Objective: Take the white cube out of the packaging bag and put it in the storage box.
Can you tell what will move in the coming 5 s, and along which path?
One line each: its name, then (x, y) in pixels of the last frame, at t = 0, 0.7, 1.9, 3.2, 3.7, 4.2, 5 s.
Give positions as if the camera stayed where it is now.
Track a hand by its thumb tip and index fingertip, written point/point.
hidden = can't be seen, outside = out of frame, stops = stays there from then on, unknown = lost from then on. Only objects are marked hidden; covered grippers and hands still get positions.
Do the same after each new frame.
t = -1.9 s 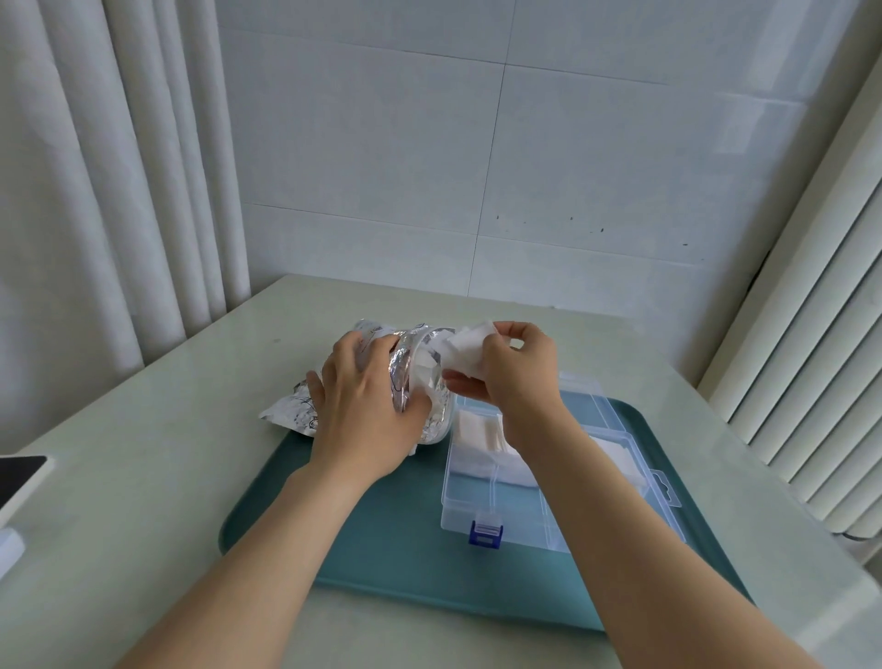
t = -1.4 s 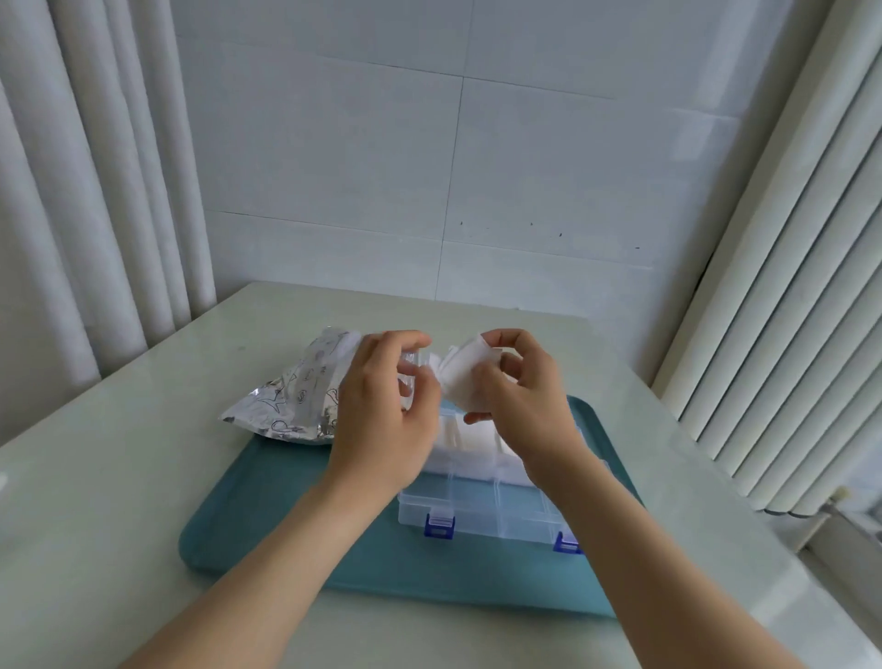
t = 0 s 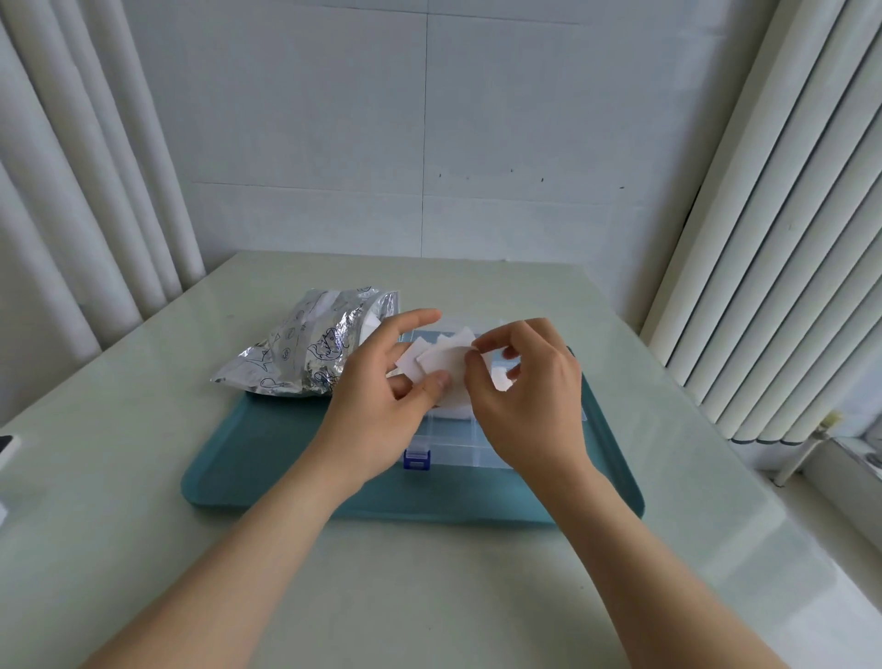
small stack of white square pads: (441, 364) (438, 349) (450, 380) (441, 366) (431, 354) (445, 359) (448, 380)
left hand: (443, 375)/(444, 318) (435, 371)/(432, 332) (427, 381)/(453, 349) (422, 366)/(435, 330) (408, 353)/(414, 320) (427, 363)/(439, 337) (425, 376)/(447, 354)
right hand: (476, 354)/(476, 351) (503, 340)/(494, 328) (466, 362)/(464, 320) (472, 352)/(464, 344) (461, 358)/(457, 348) (463, 360)/(460, 340) (454, 364)/(455, 338)

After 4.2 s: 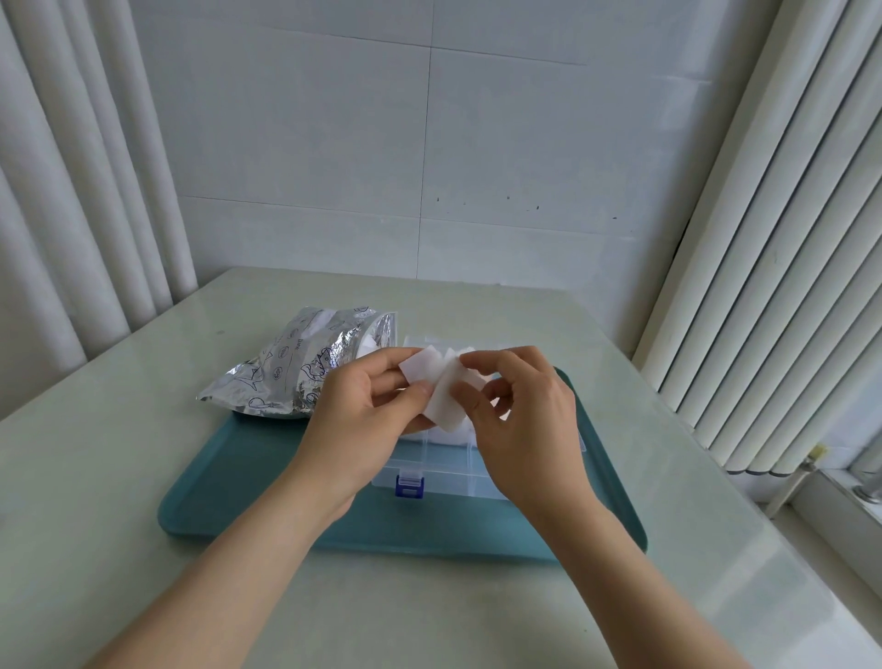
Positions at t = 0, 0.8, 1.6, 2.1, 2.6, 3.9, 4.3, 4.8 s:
small stack of white square pads: (444, 383) (446, 405) (447, 416) (440, 389) (445, 392) (448, 396) (452, 387) (441, 377)
left hand: (425, 387)/(438, 360) (422, 400)/(446, 378) (454, 437)/(462, 381) (421, 394)/(428, 353) (424, 390)/(447, 376) (425, 390)/(440, 379) (435, 395)/(448, 369) (435, 389)/(436, 366)
right hand: (462, 385)/(459, 364) (454, 389)/(455, 362) (455, 392)/(452, 384) (514, 358)/(494, 350) (461, 384)/(460, 366) (456, 384)/(461, 361) (466, 378)/(474, 361) (470, 392)/(465, 343)

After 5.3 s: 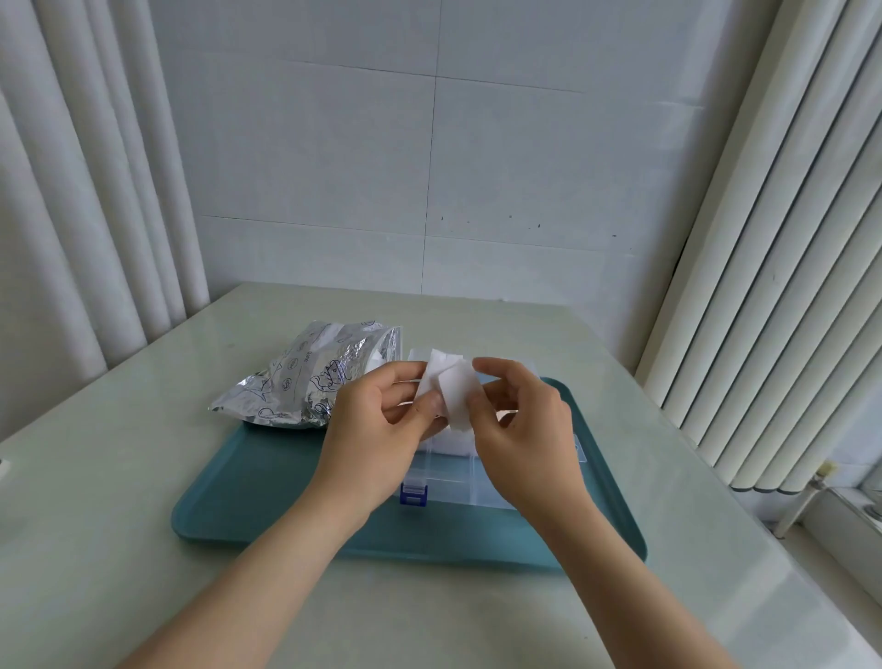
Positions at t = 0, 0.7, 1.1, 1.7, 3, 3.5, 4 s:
small stack of white square pads: (449, 386) (457, 388) (453, 386) (455, 401) (423, 464) (415, 461) (415, 461)
left hand: (434, 397)/(439, 375) (428, 386)/(457, 372) (436, 391)/(449, 376) (409, 372)/(419, 381) (385, 420)/(413, 417) (392, 423)/(424, 415) (398, 429)/(449, 415)
right hand: (476, 387)/(473, 367) (470, 397)/(471, 384) (474, 390)/(455, 379) (469, 390)/(469, 371) (421, 455)/(440, 457) (462, 419)/(442, 417) (467, 428)/(430, 417)

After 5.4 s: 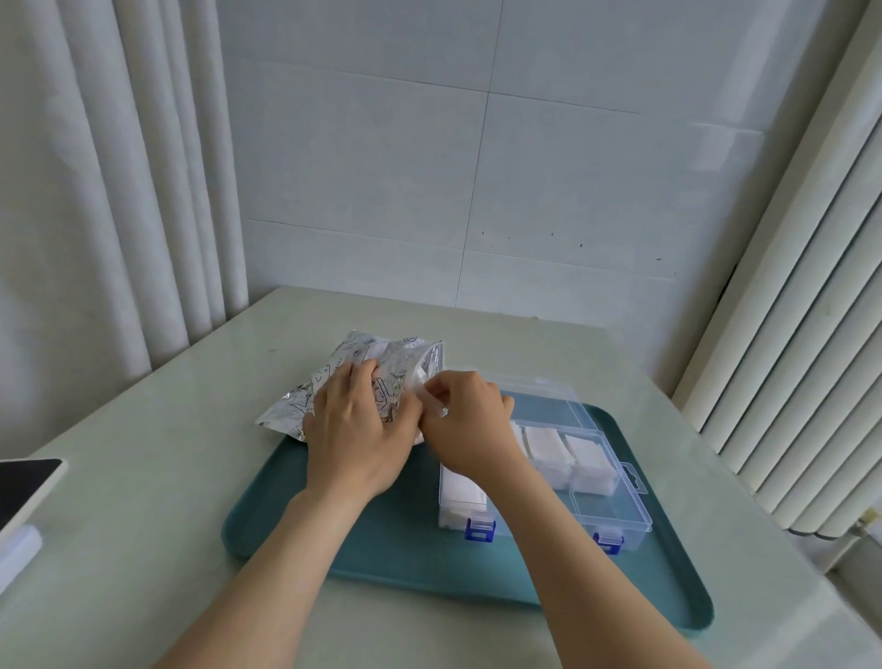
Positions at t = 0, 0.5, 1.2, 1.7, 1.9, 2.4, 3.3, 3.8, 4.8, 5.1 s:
small stack of white square pads: (430, 397) (483, 387) (474, 383) (473, 404) (475, 414) (471, 417) (477, 413) (481, 422) (466, 414) (475, 420)
left hand: (410, 391)/(380, 362) (399, 381)/(404, 371) (465, 380)/(454, 366) (456, 396)/(467, 388) (471, 403)/(484, 398) (489, 434)/(500, 405) (451, 434)/(475, 405) (466, 444)/(482, 400) (438, 394)/(472, 395) (452, 393)/(489, 397)
right hand: (428, 398)/(421, 411) (517, 392)/(504, 382) (498, 403)/(500, 395) (495, 392)/(488, 367) (493, 397)/(486, 369) (489, 405)/(482, 380) (500, 403)/(505, 388) (497, 399)/(509, 384) (497, 404)/(496, 408) (492, 399)/(494, 399)

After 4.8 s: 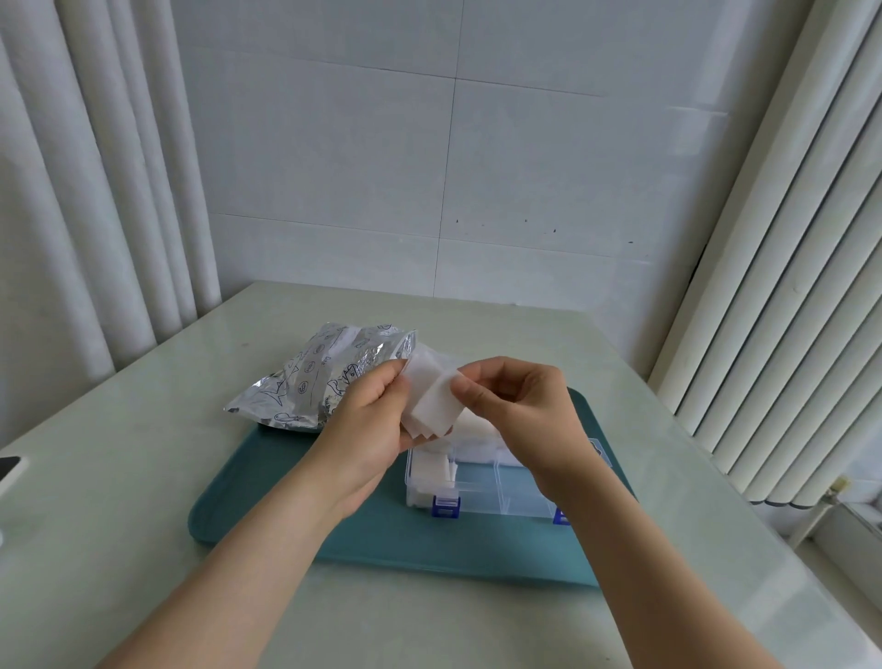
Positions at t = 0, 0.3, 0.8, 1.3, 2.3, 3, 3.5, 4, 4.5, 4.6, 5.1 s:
small stack of white square pads: (430, 395) (439, 400) (441, 397) (445, 399) (437, 403) (433, 408) (429, 415) (437, 421) (431, 423) (430, 410) (429, 389)
left hand: (403, 377)/(436, 376) (416, 375)/(453, 378) (424, 367)/(459, 370) (435, 378)/(467, 378) (415, 379)/(457, 380) (412, 369)/(443, 381) (419, 372)/(443, 386) (421, 387)/(446, 401) (431, 395)/(459, 398) (423, 395)/(447, 388) (407, 374)/(431, 373)
right hand: (459, 384)/(459, 387) (455, 379)/(456, 379) (450, 370)/(459, 360) (448, 381)/(450, 340) (456, 373)/(458, 375) (449, 377)/(443, 365) (452, 385)/(446, 382) (462, 377)/(453, 371) (441, 383)/(439, 379) (445, 382)/(449, 366) (459, 377)/(453, 382)

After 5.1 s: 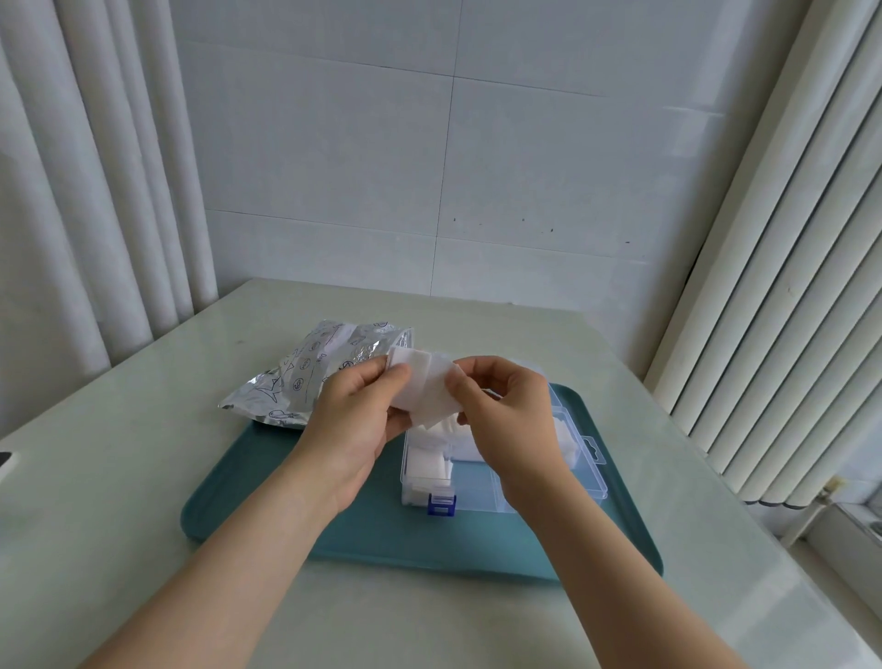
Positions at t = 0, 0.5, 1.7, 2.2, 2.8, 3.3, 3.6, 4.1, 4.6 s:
small stack of white square pads: (425, 386) (433, 392) (429, 385) (434, 396) (432, 390) (427, 393) (455, 372) (448, 398) (440, 461)
left hand: (403, 371)/(426, 370) (402, 369)/(435, 376) (389, 369)/(421, 375) (415, 377)/(450, 386) (411, 374)/(448, 383) (413, 368)/(452, 383) (414, 368)/(425, 367) (400, 419)/(416, 384) (417, 420)/(417, 420)
right hand: (454, 374)/(449, 379) (456, 375)/(448, 365) (461, 365)/(454, 350) (449, 370)/(447, 359) (415, 418)/(431, 357) (434, 398)/(435, 356) (469, 368)/(461, 356) (465, 384)/(470, 371) (432, 393)/(432, 384)

